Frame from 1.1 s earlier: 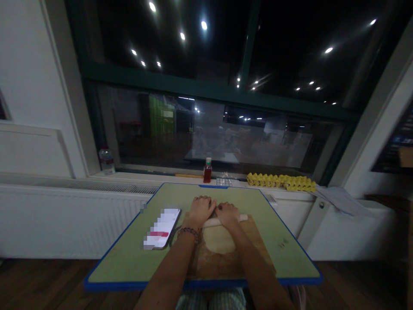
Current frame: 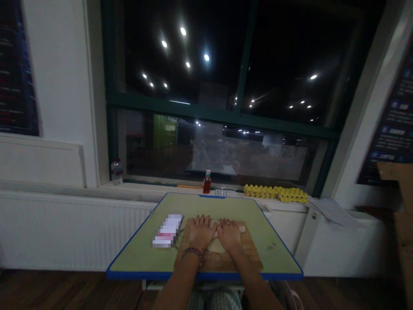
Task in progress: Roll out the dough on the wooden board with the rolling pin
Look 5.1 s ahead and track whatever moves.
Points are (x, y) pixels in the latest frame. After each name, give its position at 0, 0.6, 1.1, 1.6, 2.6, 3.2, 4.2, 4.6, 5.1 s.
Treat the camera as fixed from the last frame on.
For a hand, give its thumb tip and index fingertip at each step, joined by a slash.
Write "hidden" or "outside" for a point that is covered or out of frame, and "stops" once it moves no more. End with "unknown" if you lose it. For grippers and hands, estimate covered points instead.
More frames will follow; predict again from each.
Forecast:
wooden rolling pin: (219, 230) (220, 248) (220, 237) (224, 242) (242, 242) (243, 241) (240, 241) stops
left hand: (214, 225)/(210, 218) (217, 234)/(213, 231) (215, 234)/(214, 236) (212, 233)/(210, 225) (227, 252)/(222, 234) (225, 246)/(217, 232) (213, 236)/(205, 227) stops
right hand: (219, 226)/(220, 222) (225, 234)/(223, 229) (226, 233)/(225, 234) (228, 233)/(226, 234) (235, 234)/(236, 229) (235, 234)/(236, 229) (232, 233)/(233, 231) stops

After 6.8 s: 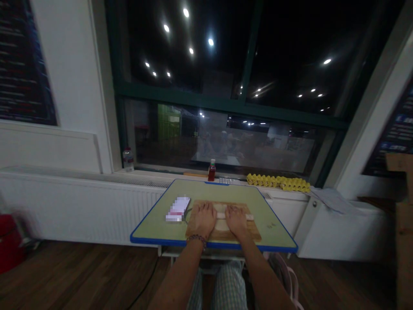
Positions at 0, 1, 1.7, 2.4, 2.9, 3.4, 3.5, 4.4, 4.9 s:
wooden rolling pin: (228, 216) (225, 211) (224, 209) stops
right hand: (227, 210)/(227, 207) (226, 204)/(225, 205) (224, 197)/(226, 199) (226, 193)/(227, 195) (227, 192)/(227, 194) (227, 192)/(227, 194) (227, 192)/(227, 194) (227, 194)/(228, 196) (226, 196)/(229, 198)

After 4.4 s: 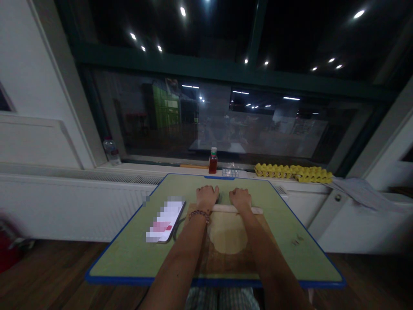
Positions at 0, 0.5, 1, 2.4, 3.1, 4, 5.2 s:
wooden rolling pin: (228, 208) (228, 209) (230, 216) (244, 226) (246, 227) (234, 230) (233, 230)
left hand: (217, 187)/(213, 193) (217, 191)/(210, 194) (218, 206)/(217, 203) (225, 234)/(210, 210) (222, 234)/(210, 214) (222, 229)/(218, 225) (219, 229)/(216, 229)
right hand: (232, 192)/(234, 194) (232, 195)/(235, 197) (232, 208)/(231, 208) (233, 225)/(234, 219) (235, 227)/(237, 219) (243, 221)/(243, 221) (239, 223)/(240, 223)

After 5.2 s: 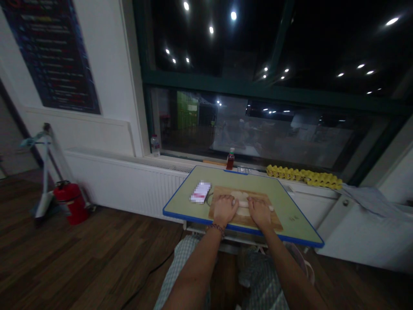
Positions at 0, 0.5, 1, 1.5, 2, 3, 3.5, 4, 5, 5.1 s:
wooden rolling pin: (246, 204) (246, 204) (246, 204) (245, 204) (246, 204) (245, 204) (245, 208) (247, 210) (246, 215) (245, 216)
left hand: (237, 200)/(234, 202) (236, 200)/(234, 203) (236, 200)/(234, 203) (235, 199)/(233, 190) (238, 201)/(234, 195) (234, 199)/(232, 194) (233, 203)/(233, 200) (234, 203)/(234, 196) (231, 211)/(232, 201) (231, 210)/(232, 201)
right hand: (250, 201)/(250, 202) (250, 200)/(250, 201) (251, 200)/(250, 202) (255, 198)/(255, 194) (252, 200)/(251, 198) (252, 200)/(252, 196) (252, 208)/(252, 202) (258, 199)/(256, 197) (257, 212)/(253, 203) (256, 211)/(253, 204)

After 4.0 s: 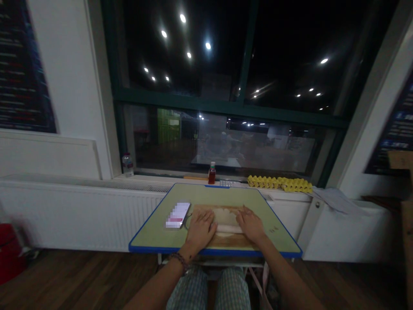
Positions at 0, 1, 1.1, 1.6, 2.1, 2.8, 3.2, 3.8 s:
left hand: (215, 223)/(215, 215) (211, 233)/(213, 220) (211, 232)/(213, 220) (212, 232)/(215, 222) (213, 221)/(214, 217) (214, 227)/(217, 222) (213, 218)/(213, 213) (213, 212)/(211, 206)
right hand: (239, 215)/(237, 212) (239, 229)/(235, 220) (238, 228)/(235, 220) (238, 228)/(235, 219) (236, 219)/(234, 215) (237, 225)/(235, 219) (234, 216)/(234, 214) (233, 209)/(235, 207)

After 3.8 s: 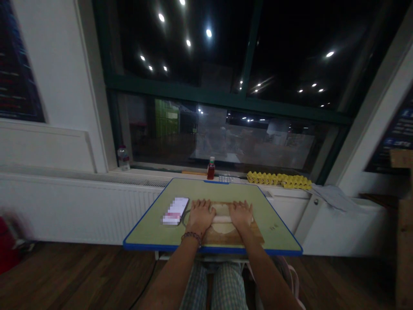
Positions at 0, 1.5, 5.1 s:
wooden rolling pin: (224, 220) (223, 212) (222, 210)
left hand: (212, 209)/(210, 203) (217, 200)/(211, 193) (215, 187)/(212, 190)
right hand: (233, 206)/(235, 204) (230, 202)/(230, 202) (228, 188)/(228, 192)

